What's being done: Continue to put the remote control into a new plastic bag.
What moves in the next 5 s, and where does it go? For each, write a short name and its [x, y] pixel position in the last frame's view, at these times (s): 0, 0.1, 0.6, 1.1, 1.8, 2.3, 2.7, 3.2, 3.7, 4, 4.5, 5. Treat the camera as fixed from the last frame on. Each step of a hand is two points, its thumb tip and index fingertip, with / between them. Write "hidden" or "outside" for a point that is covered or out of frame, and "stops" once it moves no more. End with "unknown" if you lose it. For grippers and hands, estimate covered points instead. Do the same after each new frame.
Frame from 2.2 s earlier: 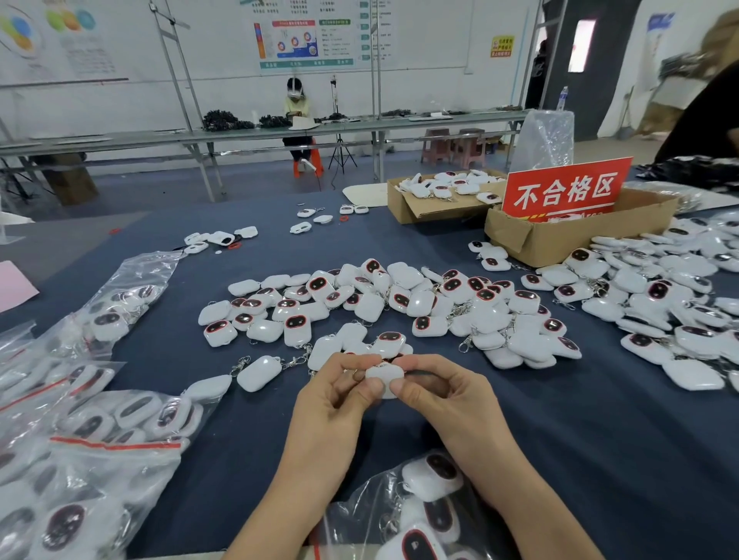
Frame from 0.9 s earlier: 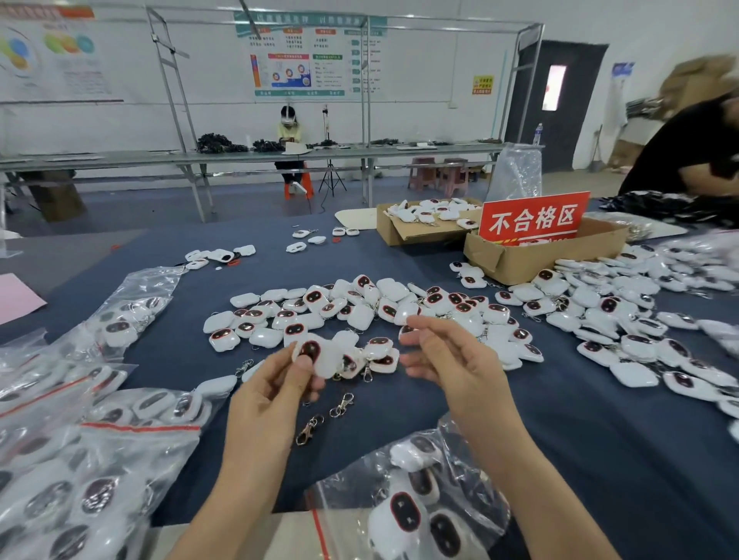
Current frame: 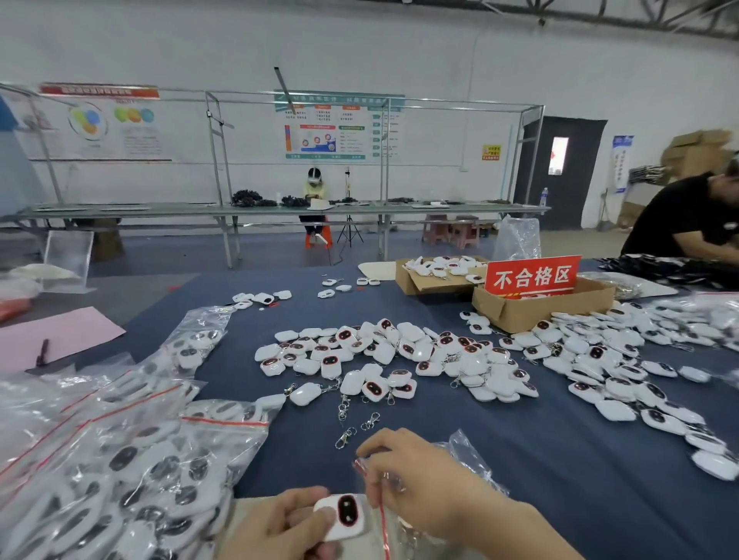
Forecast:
white keychain remote control: [341, 516] [357, 516] [378, 504] [397, 494] stops
white keychain remote control: [305, 394] [305, 394] [305, 394] [305, 394] [308, 390] [362, 384] [389, 392] stops
clear zip bag with red seal holding remotes: [427, 502] [426, 503] [426, 506] [418, 491] [409, 500] stops
left hand: [340, 521]/[332, 507] [356, 524]/[349, 512] [377, 490]/[392, 491] [336, 489]/[373, 461] [320, 406]/[300, 384] [365, 376]/[360, 398] [384, 394]/[389, 382] [383, 391]/[389, 387] [384, 391]/[390, 387] [386, 391]/[392, 387] [387, 392]/[394, 386] [391, 401]/[395, 378]
right hand: [378, 477]/[365, 499] [377, 475]/[369, 497] [387, 467]/[376, 475] [458, 405]/[437, 385] [427, 380]/[413, 368] [403, 376]/[395, 367] [395, 392]/[396, 384] [394, 391]/[392, 389] stops

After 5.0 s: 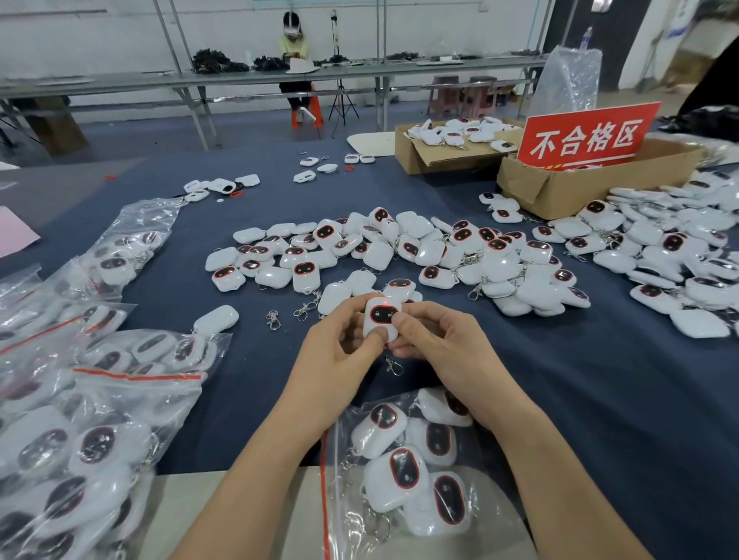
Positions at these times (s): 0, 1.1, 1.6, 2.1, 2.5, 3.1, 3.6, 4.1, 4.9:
white keychain remote control: [382, 319] [386, 317] [380, 320] [379, 321] [375, 318] [387, 321] [387, 320] [387, 325] [385, 304]
left hand: [386, 328]/[391, 298] [387, 322]/[389, 309] [375, 324]/[377, 300] [368, 322]/[374, 303] [363, 300]/[376, 299] [382, 319]/[393, 306] [383, 318]/[386, 306] [383, 319]/[386, 313] [378, 307]/[395, 302]
right hand: [394, 315]/[387, 310] [396, 317]/[399, 315] [392, 326]/[383, 299] [389, 325]/[384, 300] [388, 323]/[380, 304] [394, 319]/[394, 315] [395, 322]/[390, 298] [394, 322]/[391, 305] [401, 298]/[396, 307]

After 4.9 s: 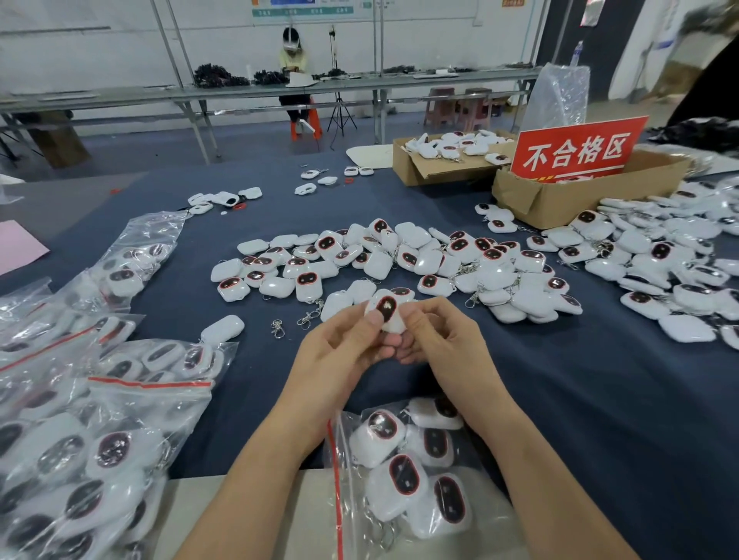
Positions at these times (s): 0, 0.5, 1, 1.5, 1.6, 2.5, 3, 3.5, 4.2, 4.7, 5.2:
white keychain remote control: [386, 312] [302, 342] [301, 498] [375, 503] [423, 508] stops
white keychain remote control: [367, 311] [367, 311] [367, 311] [367, 311] [367, 311] [367, 311] [367, 311] [375, 307] [384, 321] stops
clear zip bag with red seal holding remotes: [415, 480] [415, 480] [417, 487] [424, 497] [426, 498] [411, 477] stops
left hand: [379, 315]/[395, 311] [292, 335]/[302, 330] [280, 486]/[292, 487] [335, 491]/[339, 498] [326, 510]/[359, 526] [289, 393]/[311, 361] [365, 323]/[344, 295] [370, 310]/[374, 287] [380, 312]/[394, 314] [374, 314]/[383, 334] [377, 315]/[390, 327]
right hand: [401, 307]/[396, 315] [430, 266]/[410, 255] [361, 438]/[322, 460] [370, 414]/[347, 443] [379, 407]/[342, 437] [425, 296]/[417, 281] [441, 306]/[430, 295] [404, 302]/[396, 283] [395, 308]/[390, 300] [388, 325]/[385, 314] [390, 320]/[387, 312]

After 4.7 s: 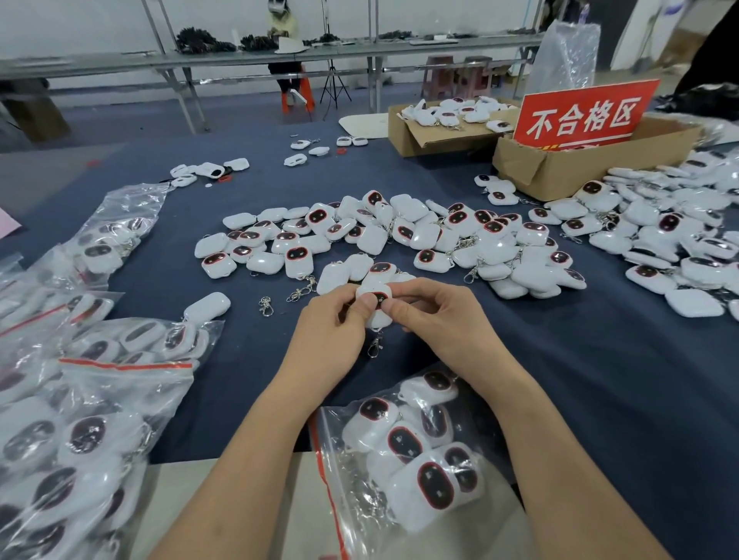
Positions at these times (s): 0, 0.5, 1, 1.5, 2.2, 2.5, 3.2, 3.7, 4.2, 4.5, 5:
white keychain remote control: [375, 304] [377, 301] [378, 301] [380, 299] [377, 302] [384, 293] [388, 297] [387, 285] [385, 287] [384, 287] [376, 295]
left hand: [367, 290]/[377, 312] [371, 291]/[385, 304] [369, 295]/[386, 300] [385, 308]/[396, 294] [376, 310]/[392, 287] [373, 303]/[385, 257] [376, 306]/[380, 298] [396, 301]/[381, 269] [377, 296]/[377, 281] [375, 295]/[375, 285] [358, 276]/[388, 270]
right hand: [382, 301]/[379, 290] [385, 296]/[381, 288] [385, 296]/[381, 290] [390, 296]/[385, 285] [385, 299]/[385, 293] [381, 299]/[381, 273] [392, 305]/[392, 297] [393, 302]/[387, 259] [394, 295]/[389, 266] [395, 294]/[387, 271] [383, 297]/[378, 274]

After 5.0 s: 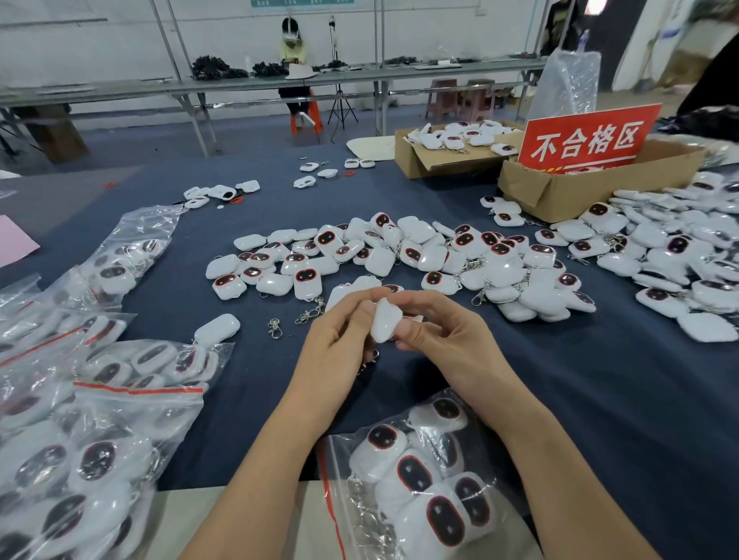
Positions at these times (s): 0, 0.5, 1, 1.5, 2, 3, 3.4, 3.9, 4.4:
white keychain remote control: [386, 320] [400, 308] [396, 309] [394, 316] [390, 313] [335, 276] [261, 460] [306, 534] hidden
left hand: [368, 300]/[397, 294] [379, 293]/[402, 299] [385, 300]/[399, 306] [377, 327]/[396, 291] [376, 307]/[394, 304] [332, 262]/[344, 277] [272, 441]/[270, 432] [288, 537]/[293, 532] [323, 533]/[353, 557]
right hand: [392, 322]/[388, 299] [405, 313]/[406, 303] [402, 317]/[406, 313] [406, 318]/[408, 283] [395, 317]/[395, 295] [436, 269]/[418, 263] [413, 416]/[338, 429] [362, 455]/[336, 494] [359, 456]/[326, 516]

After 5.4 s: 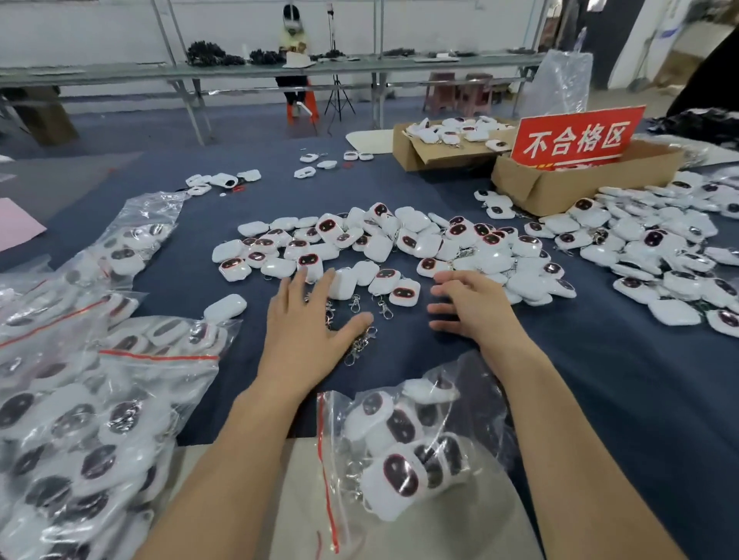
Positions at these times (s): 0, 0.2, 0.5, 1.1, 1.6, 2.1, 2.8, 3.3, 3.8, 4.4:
white keychain remote control: [342, 284] [345, 288] [348, 280] [378, 293] [383, 309] [389, 306] stops
left hand: [366, 311]/[329, 268] [353, 296]/[336, 276] [342, 277]/[346, 303] [376, 286]/[391, 279] [374, 303]/[391, 303] [380, 298]/[395, 279] [384, 305]/[398, 278] [392, 305]/[402, 282] [392, 300]/[403, 279] [394, 313]/[407, 283]
right hand: [443, 287]/[434, 279] [444, 287]/[430, 281] [427, 282]/[413, 278] [390, 300]/[388, 296] [387, 306]/[391, 306] [393, 297]/[393, 298] [398, 295]/[395, 294] [398, 307]/[398, 298] [399, 300]/[397, 289] [395, 311]/[390, 292]

